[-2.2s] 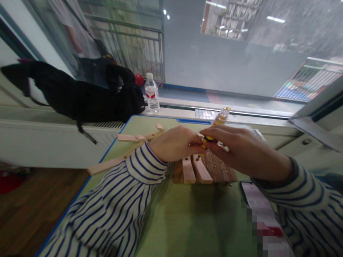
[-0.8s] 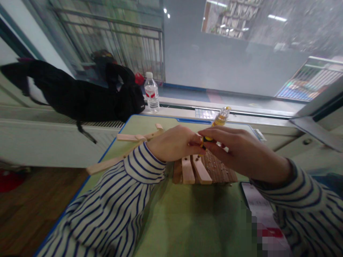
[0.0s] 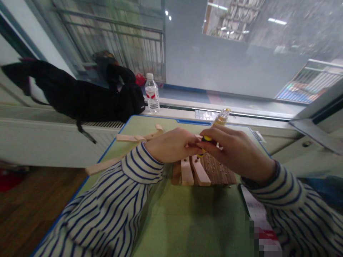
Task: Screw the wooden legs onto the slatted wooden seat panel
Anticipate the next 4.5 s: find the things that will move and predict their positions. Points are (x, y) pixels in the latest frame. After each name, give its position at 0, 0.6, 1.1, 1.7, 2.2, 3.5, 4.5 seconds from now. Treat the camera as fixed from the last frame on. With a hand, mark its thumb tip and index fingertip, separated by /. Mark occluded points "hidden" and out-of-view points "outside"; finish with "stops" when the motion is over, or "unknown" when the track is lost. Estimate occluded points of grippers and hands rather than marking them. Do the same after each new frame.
right hand: (202, 146)/(201, 142) (205, 146)/(197, 138) (203, 148)/(199, 141) (206, 149)/(197, 135) (206, 147)/(200, 139) (203, 149)/(199, 141) (202, 149)/(200, 141)

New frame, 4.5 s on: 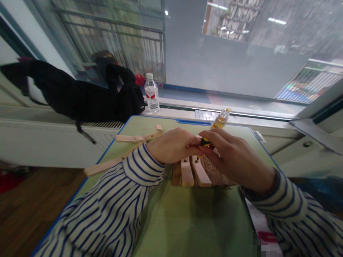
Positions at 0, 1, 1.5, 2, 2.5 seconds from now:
right hand: (203, 150)/(201, 142) (206, 152)/(201, 134) (210, 147)/(199, 143) (209, 148)/(201, 142) (208, 145)/(204, 142)

